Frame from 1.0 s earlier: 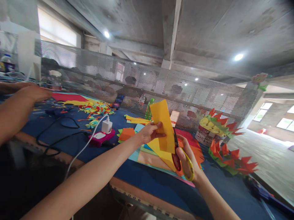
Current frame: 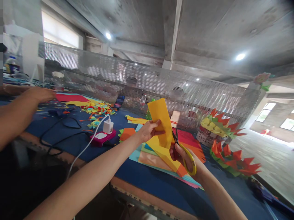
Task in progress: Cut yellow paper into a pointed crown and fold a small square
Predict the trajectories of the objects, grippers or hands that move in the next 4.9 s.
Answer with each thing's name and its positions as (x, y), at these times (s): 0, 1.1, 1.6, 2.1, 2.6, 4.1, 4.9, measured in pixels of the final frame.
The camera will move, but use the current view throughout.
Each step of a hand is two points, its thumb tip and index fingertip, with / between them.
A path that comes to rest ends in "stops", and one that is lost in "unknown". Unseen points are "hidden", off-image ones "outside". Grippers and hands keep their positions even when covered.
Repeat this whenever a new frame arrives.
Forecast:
yellow rectangular paper: (162, 123) (166, 127) (165, 127) (166, 128) (168, 134) (169, 139) (165, 141)
left hand: (160, 122)/(163, 121) (165, 125)/(167, 126) (165, 125)/(167, 125) (165, 126)/(168, 127) (170, 129)/(170, 131) (171, 133)/(171, 135) (164, 125)/(164, 123)
right hand: (175, 145)/(172, 153) (178, 148)/(176, 165) (176, 147)/(179, 160) (178, 148)/(176, 160) (179, 148)/(178, 163) (179, 145)/(179, 157) (180, 148)/(177, 162)

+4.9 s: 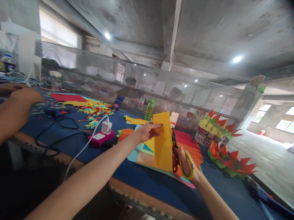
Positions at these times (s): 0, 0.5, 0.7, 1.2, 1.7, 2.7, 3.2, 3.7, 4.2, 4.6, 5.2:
yellow rectangular paper: (163, 142) (162, 144) (162, 144) (162, 144) (163, 143) (164, 148) (164, 148) (164, 150) (165, 151) stops
left hand: (162, 126)/(163, 123) (164, 128)/(165, 125) (165, 128)/(165, 126) (164, 128)/(165, 126) (165, 128)/(165, 126) (168, 132)/(169, 131) (169, 132)/(169, 130) (169, 133)/(169, 132) (170, 134)/(169, 133) (169, 134)/(169, 132) (162, 124)/(161, 122)

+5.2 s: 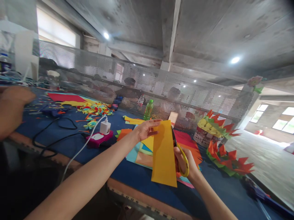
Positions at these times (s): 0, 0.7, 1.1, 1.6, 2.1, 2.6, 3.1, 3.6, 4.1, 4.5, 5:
yellow rectangular paper: (164, 152) (158, 153) (162, 153) (161, 154) (159, 159) (159, 158) (156, 164) (157, 167) (159, 166) (160, 167) (154, 167)
left hand: (161, 124)/(160, 122) (159, 124)/(159, 124) (160, 129)/(160, 126) (160, 124)/(159, 125) (163, 127)/(160, 129) (164, 128)/(163, 129) (164, 132)/(163, 134) (167, 134)/(163, 137) (166, 134)/(163, 137) (166, 130)/(164, 135) (167, 133)/(166, 139)
right hand: (174, 146)/(176, 159) (170, 152)/(174, 164) (171, 151)/(173, 161) (171, 154)/(171, 164) (174, 151)/(172, 167) (175, 150)/(173, 166) (175, 152)/(173, 168) (173, 153)/(175, 169) (171, 152)/(175, 169) (172, 152)/(175, 167) (173, 152)/(173, 166)

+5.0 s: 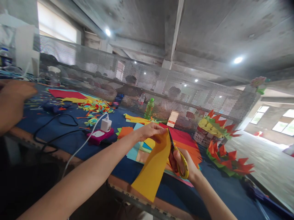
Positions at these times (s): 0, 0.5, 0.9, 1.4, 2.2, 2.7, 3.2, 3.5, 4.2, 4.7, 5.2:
yellow rectangular paper: (154, 165) (155, 165) (153, 164) (151, 162) (167, 154) (165, 153) (166, 151) (166, 149) (157, 156) (170, 129) (168, 138)
yellow and red handled scissors: (176, 155) (176, 154) (175, 154) (176, 155) (191, 151) (191, 161) (190, 164) stops
yellow paper strip: (150, 142) (150, 142) (150, 142) (150, 142) (150, 142) (150, 142) (158, 146) (163, 149) (173, 153) (171, 143) hidden
left hand: (168, 131)/(167, 138) (168, 131)/(167, 138) (169, 131)/(168, 137) (170, 134)/(169, 141) (164, 122)/(163, 127) (158, 137)/(154, 136) unknown
right hand: (174, 151)/(174, 164) (173, 149)/(175, 166) (174, 152)/(173, 164) (174, 150)/(174, 166) (189, 153)/(193, 158) (181, 145)/(181, 149) (181, 141)/(177, 147) (184, 140)/(180, 144) (170, 159)/(174, 155) (179, 144)/(181, 135) (176, 147)/(177, 140)

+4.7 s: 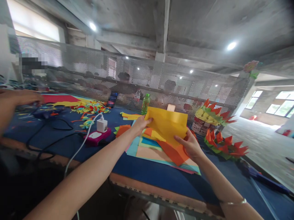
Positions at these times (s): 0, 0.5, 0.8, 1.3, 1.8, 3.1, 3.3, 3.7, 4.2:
yellow rectangular paper: (167, 122) (166, 132) (168, 131) (165, 136) stops
left hand: (155, 120)/(155, 117) (154, 130)/(155, 126) (156, 129)/(157, 124) (152, 134)/(156, 127) (154, 132)/(156, 127) (155, 134)/(157, 127) (155, 134)/(157, 128) (155, 134)/(156, 128) (156, 136)/(158, 130)
right hand: (177, 136)/(178, 127) (175, 139)/(175, 133) (178, 135)/(178, 131) (173, 141)/(173, 136) (176, 139)/(181, 127) (179, 139)/(175, 129) (179, 139)/(176, 130) (176, 138)/(181, 129) (175, 139)/(174, 138)

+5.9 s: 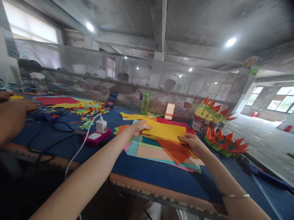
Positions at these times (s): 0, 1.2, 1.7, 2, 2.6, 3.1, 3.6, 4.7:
yellow rectangular paper: (164, 131) (164, 124) (162, 122) (162, 122) (171, 134) (174, 133) (170, 133) (166, 137)
left hand: (154, 130)/(154, 126) (167, 128)/(168, 130) (163, 126)/(163, 121) (162, 125)/(162, 120) (169, 134)/(170, 135) (171, 129)/(170, 134) (170, 131)/(171, 134) (170, 138)/(169, 132)
right hand: (177, 138)/(179, 138) (177, 133)/(177, 133) (176, 134)/(174, 132) (176, 133)/(174, 132) (174, 135)/(173, 136) (175, 137)/(171, 137) unknown

